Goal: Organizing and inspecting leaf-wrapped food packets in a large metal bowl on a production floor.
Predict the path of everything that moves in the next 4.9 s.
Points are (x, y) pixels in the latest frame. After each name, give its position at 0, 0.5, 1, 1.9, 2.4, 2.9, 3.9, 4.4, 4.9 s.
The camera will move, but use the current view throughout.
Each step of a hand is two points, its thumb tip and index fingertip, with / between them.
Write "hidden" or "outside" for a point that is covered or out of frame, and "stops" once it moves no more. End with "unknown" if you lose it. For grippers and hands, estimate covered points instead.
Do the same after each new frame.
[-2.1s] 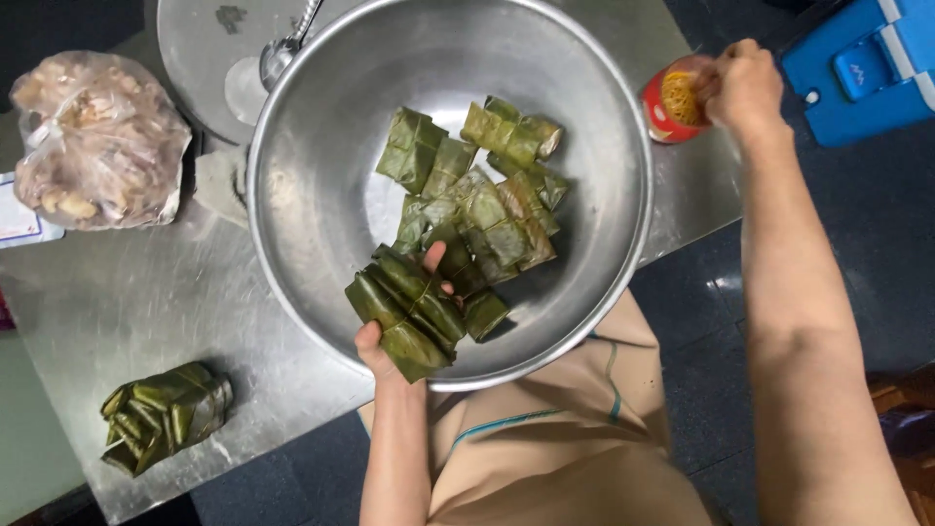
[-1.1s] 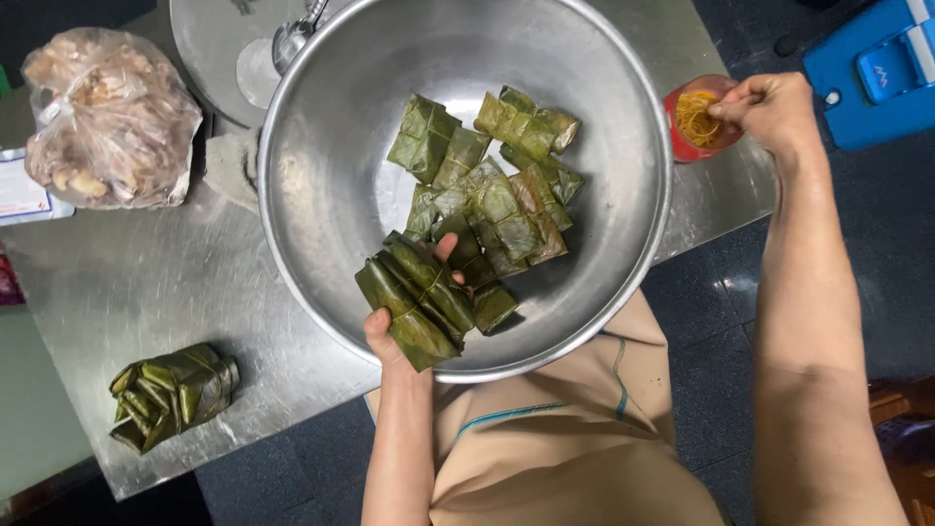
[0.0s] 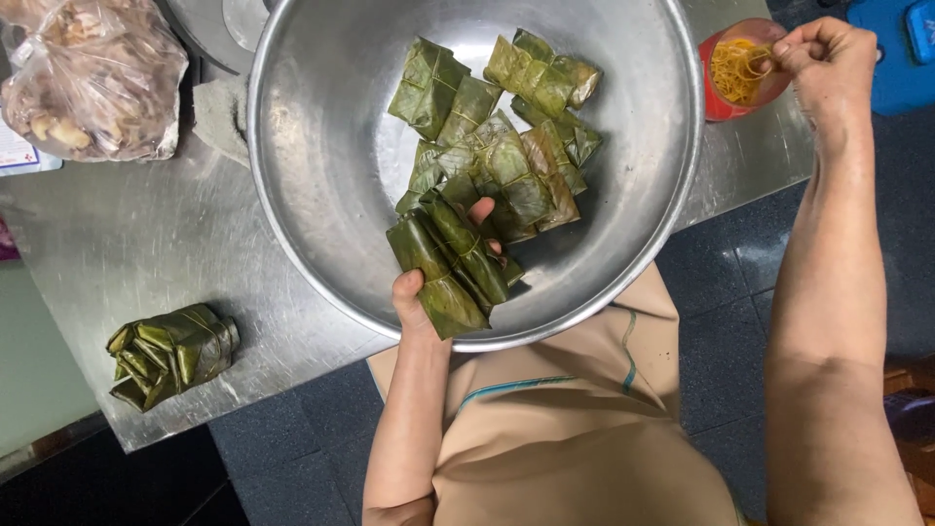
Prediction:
bundle of leaf-wrapped packets: (447, 264) (452, 267) (500, 255) (402, 293) (514, 248) (450, 213) (469, 221) (458, 223) (458, 218)
yellow rubber band: (760, 63) (760, 57) (644, 162) (540, 228) (515, 209) (471, 216) hidden hidden hidden
green leaf-wrapped packet: (514, 180) (514, 180) (514, 180) (514, 180) (514, 180) (514, 180) (532, 162) (546, 152) (522, 220)
left hand: (421, 273)/(457, 205) (428, 275)/(464, 206) (487, 261)/(525, 192) (361, 342)/(423, 231) (529, 306)/(501, 180) (473, 228)/(455, 174) (485, 208)/(433, 196) (448, 200)/(468, 163) (469, 185)/(464, 189)
right hand: (773, 36)/(778, 43) (773, 41)/(774, 45) (663, 158)/(665, 159) (709, 164)/(684, 181) (600, 282)/(554, 194) (522, 255)/(515, 236) (531, 198)/(551, 117) (533, 193)/(551, 124) (526, 211)/(521, 186)

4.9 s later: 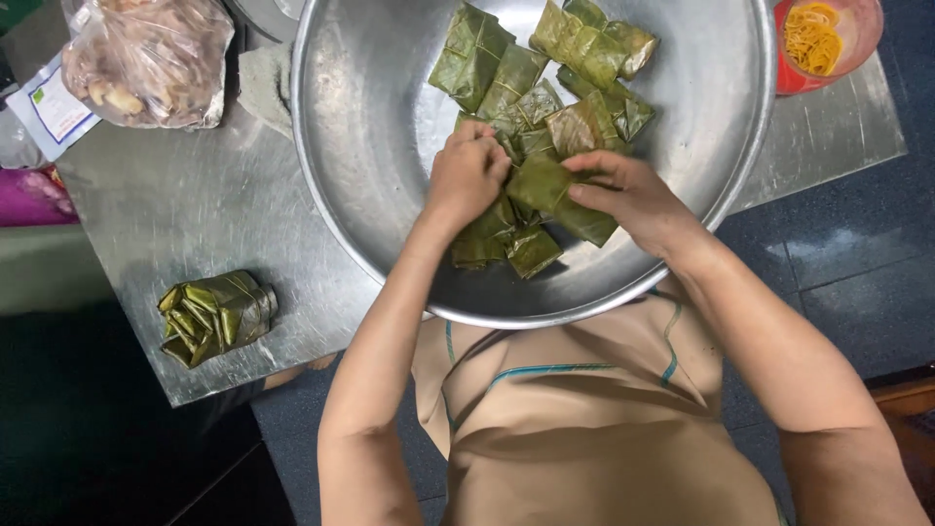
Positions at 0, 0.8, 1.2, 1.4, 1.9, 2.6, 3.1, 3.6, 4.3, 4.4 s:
bundle of leaf-wrapped packets: (494, 197) (481, 177) (487, 171) (487, 164) (491, 165) (552, 53) (575, 46) (559, 51) (535, 52) (535, 53)
green leaf-wrapped packet: (562, 200) (514, 184) (495, 155) (490, 147) (497, 155) hidden hidden hidden hidden hidden
brownish leaf-wrapped packet: (581, 130) (581, 130) (581, 130) (581, 130) (567, 125) (653, 73) outside (633, 19) outside outside
left hand: (507, 163)/(501, 168) (499, 188)/(495, 185) (494, 176)/(495, 172) (487, 166)/(487, 164) (461, 171)/(455, 160) (513, 132)/(509, 108) (553, 43)/(537, 50) (533, 49)/(540, 57) (527, 61)/(530, 53) (525, 57)/(533, 40)
right hand: (567, 192)/(562, 165) (525, 177)/(524, 158) (507, 132)/(502, 127) (501, 115)/(496, 112) (590, 187)/(590, 106) (654, 78)/(640, 66) (651, 80)/(693, 27) (596, 121)/(590, 62) (529, 91)/(535, 28) (531, 83)/(539, 46)

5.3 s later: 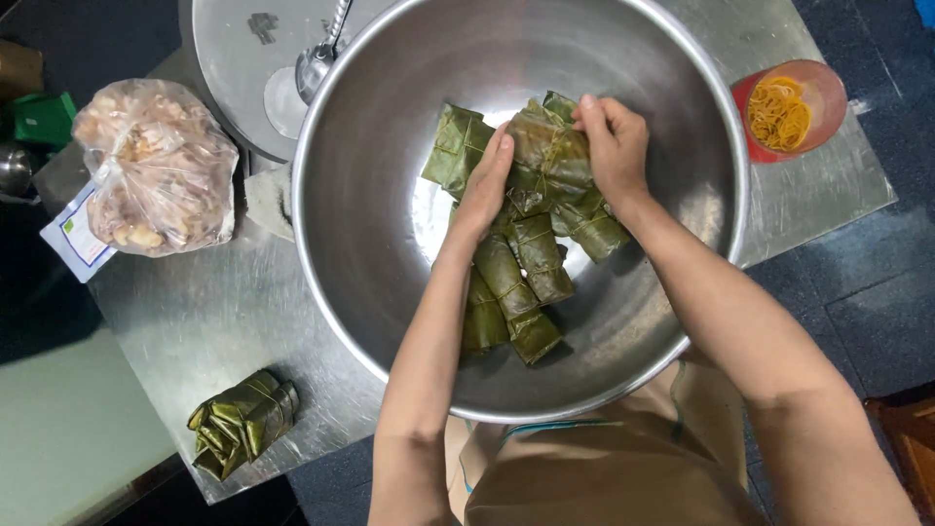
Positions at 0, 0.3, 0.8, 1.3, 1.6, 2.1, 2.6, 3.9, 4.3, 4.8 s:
bundle of leaf-wrapped packets: (546, 164) (546, 174) (531, 224) (544, 235) (547, 235) (529, 246) (518, 246) (539, 201) (528, 216) (518, 297)
brownish leaf-wrapped packet: (551, 149) (546, 168) hidden hidden hidden hidden hidden hidden hidden hidden
dark green leaf-wrapped packet: hidden hidden (592, 189) (596, 174) (603, 191) (558, 232) (537, 218) (539, 178) (531, 188) hidden
left hand: (508, 134)/(509, 123) (520, 149)/(521, 120) (522, 232)/(505, 222) (530, 197)/(527, 199) (522, 202)/(523, 203) (502, 201)/(499, 208) (501, 208)/(503, 211) (488, 163)/(485, 150) (482, 193)/(476, 162) (456, 255)/(505, 213)
right hand: (585, 97)/(572, 118) (553, 137)/(561, 125) (589, 242)/(600, 206) (621, 202)/(628, 178) (606, 218)/(609, 166) (577, 269)/(561, 214) (549, 246)/(542, 205) (591, 164)/(601, 149) (547, 198)/(566, 154) (512, 360)/(485, 267)

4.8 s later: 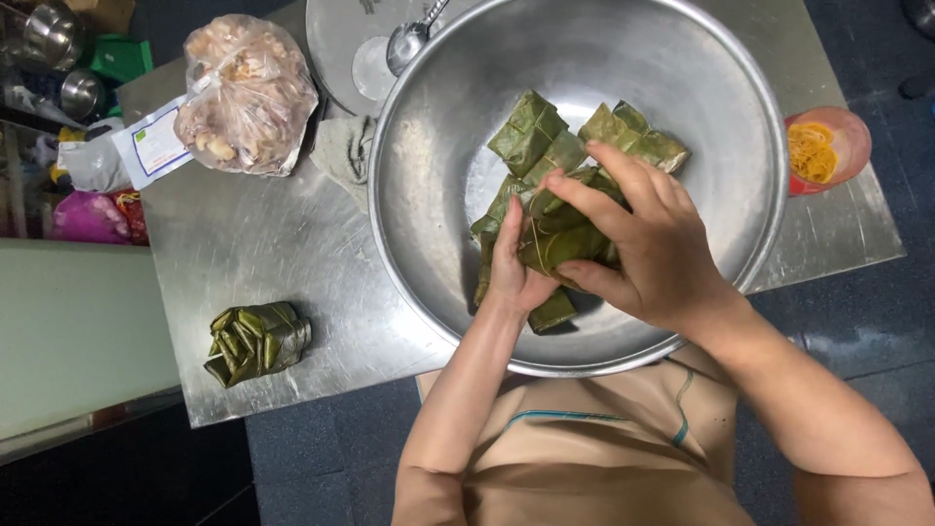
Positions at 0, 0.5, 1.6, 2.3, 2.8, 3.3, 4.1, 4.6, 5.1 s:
bundle of leaf-wrapped packets: (567, 231) (564, 232) (556, 271) (551, 270) (550, 270) (551, 269) (545, 271) (550, 265) (559, 267)
yellow-green leaf-wrapped packet: (617, 136) (617, 136) (611, 137) (615, 277) (586, 277) (581, 282) (559, 271) (563, 263) (564, 265)
left hand: (513, 196)/(561, 172) (514, 210)/(548, 201) (550, 257)/(536, 217) (544, 255)/(539, 263) (550, 263)/(554, 259) (549, 264)/(550, 258) (547, 261)/(545, 251) (536, 261)/(540, 247) (572, 244)/(556, 207)
right hand: (562, 262)/(555, 179) (599, 313)/(635, 189) (609, 162)/(641, 133) (641, 279)/(637, 261) (604, 267)/(602, 264) (588, 278)/(596, 263) (554, 291)/(558, 290) (571, 299)/(573, 250) (563, 298)/(584, 234)

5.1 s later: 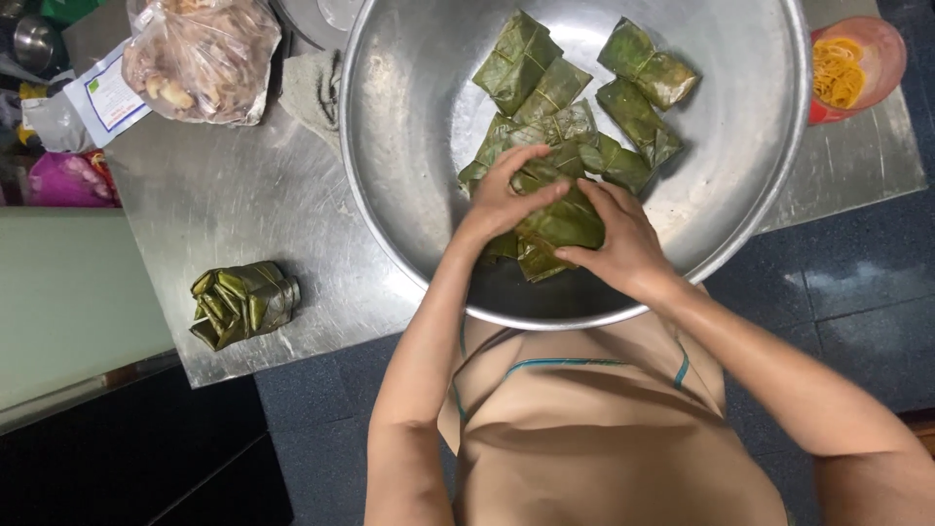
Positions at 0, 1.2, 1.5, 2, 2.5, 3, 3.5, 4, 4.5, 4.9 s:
bundle of leaf-wrapped packets: (555, 216) (533, 220) (523, 233) (526, 235) (534, 236) (536, 234) (532, 241) (546, 250) (533, 220) (525, 213)
left hand: (569, 190)/(552, 149) (471, 183)/(513, 153) (480, 186)/(526, 154) (476, 183)/(519, 152) (471, 185)/(517, 147) (476, 193)/(524, 156) (478, 201)/(527, 161) (494, 205)/(532, 173) (464, 198)/(487, 164) (473, 179)/(486, 153)
right hand: (559, 249)/(582, 179) (526, 331)/(521, 205) (485, 293)/(470, 224) (607, 267)/(605, 205) (625, 236)/(621, 189) (562, 319)/(567, 277) (528, 336)/(533, 287) (551, 322)/(547, 232) (651, 186)/(643, 110) (655, 83)/(672, 18)

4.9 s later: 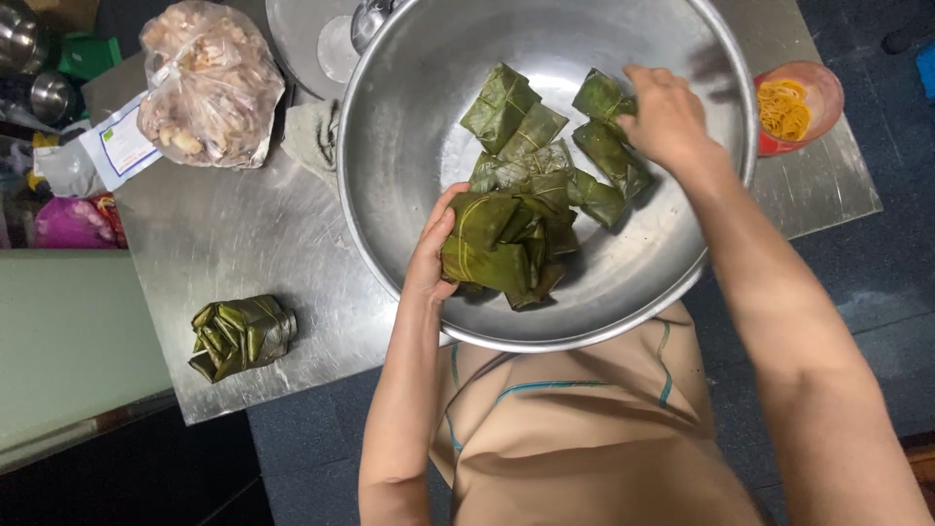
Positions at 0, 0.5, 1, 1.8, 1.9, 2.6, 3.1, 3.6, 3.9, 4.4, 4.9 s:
bundle of leaf-wrapped packets: (504, 241) (466, 228) (520, 250) (515, 235) (514, 235) (513, 234) (516, 232) (510, 234) (512, 231) (516, 232) (519, 233)
green leaf-wrapped packet with pale end: (611, 99) (618, 114) (614, 120) (573, 220) (576, 212) (573, 236) (549, 233) (538, 239) (544, 236) stops
left hand: (455, 212)/(467, 188) (410, 209)/(422, 186) (508, 251)/(501, 226) (499, 283)/(498, 246) (508, 266)/(492, 229) (517, 241)/(510, 247) (505, 245)/(510, 248) (506, 248)/(508, 244) (505, 249)/(509, 243) (506, 252)/(512, 241) (527, 264)/(524, 248)
right hand: (616, 123)/(627, 69) (607, 144)/(628, 134) (618, 124)/(614, 101) (582, 246)/(569, 203) (590, 241)/(583, 186) (586, 252)/(566, 215) (567, 240)/(539, 220) (552, 254)/(533, 229) (568, 254)/(547, 225) (563, 222)/(558, 207) (544, 213)/(546, 207)

